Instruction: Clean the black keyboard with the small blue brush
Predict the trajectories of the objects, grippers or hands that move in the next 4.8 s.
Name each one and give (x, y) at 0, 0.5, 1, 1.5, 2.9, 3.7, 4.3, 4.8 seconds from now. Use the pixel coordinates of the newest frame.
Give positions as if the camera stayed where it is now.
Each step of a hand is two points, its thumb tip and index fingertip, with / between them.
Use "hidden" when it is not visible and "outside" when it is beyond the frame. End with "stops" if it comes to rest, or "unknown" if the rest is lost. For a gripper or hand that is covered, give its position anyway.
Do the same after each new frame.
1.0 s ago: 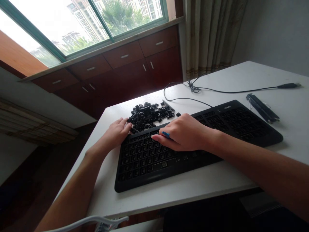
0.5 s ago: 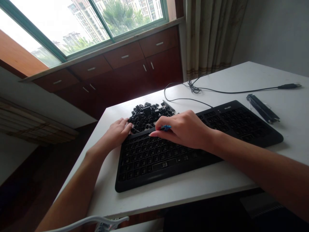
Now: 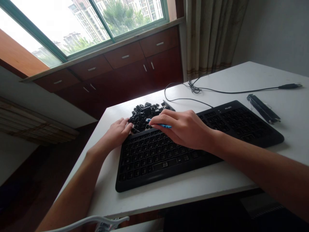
small blue brush: (164, 126) (158, 125) (158, 127) stops
right hand: (158, 128)/(153, 124) (156, 131)/(170, 132) (156, 135)/(170, 136) (156, 135)/(169, 135) (157, 134)/(171, 136) stops

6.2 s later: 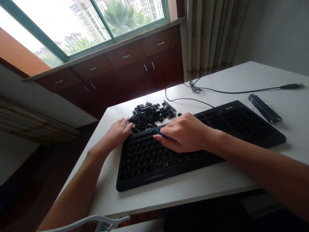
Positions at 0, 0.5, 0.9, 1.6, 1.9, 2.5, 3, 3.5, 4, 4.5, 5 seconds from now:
small blue brush: (159, 133) (159, 132) (159, 132) (159, 134) (159, 135) (160, 136) (164, 129) (163, 127) (165, 125) (164, 124) (165, 122)
right hand: (158, 138)/(171, 139) (158, 138)/(172, 139) (158, 138)/(172, 139) (158, 139)/(171, 139) (158, 140)/(171, 139) (158, 140)/(170, 140) (157, 138)/(173, 139) (157, 133)/(171, 134) (158, 133)/(174, 136) (158, 129)/(171, 131) (159, 130)/(174, 134)

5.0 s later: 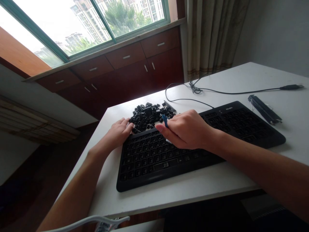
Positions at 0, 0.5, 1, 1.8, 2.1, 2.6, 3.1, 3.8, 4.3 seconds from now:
small blue brush: (166, 122) (164, 121) (166, 119) (169, 118) (170, 116) (169, 119) (170, 117) (169, 118) (170, 123)
right hand: (159, 130)/(175, 135) (160, 126)/(173, 129) (160, 125)/(175, 131) (161, 123)/(176, 130) (162, 121)/(176, 128) (160, 125)/(177, 133) (162, 122)/(176, 129) (161, 122)/(177, 128) (163, 126)/(181, 135)

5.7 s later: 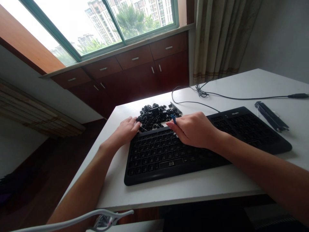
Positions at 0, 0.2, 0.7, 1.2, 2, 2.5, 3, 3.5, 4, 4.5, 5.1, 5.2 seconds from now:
small blue brush: (174, 121) (176, 121) (175, 122) (175, 122) (175, 122) (172, 124) (173, 123) (171, 125) (171, 125) (169, 126) stops
right hand: (169, 126)/(181, 131) (169, 125)/(183, 133) (169, 128)/(181, 134) (170, 128)/(183, 135) (169, 128)/(184, 135) (168, 131)/(181, 136) (169, 129)/(182, 134) (168, 131)/(177, 135) (169, 132)/(179, 135) stops

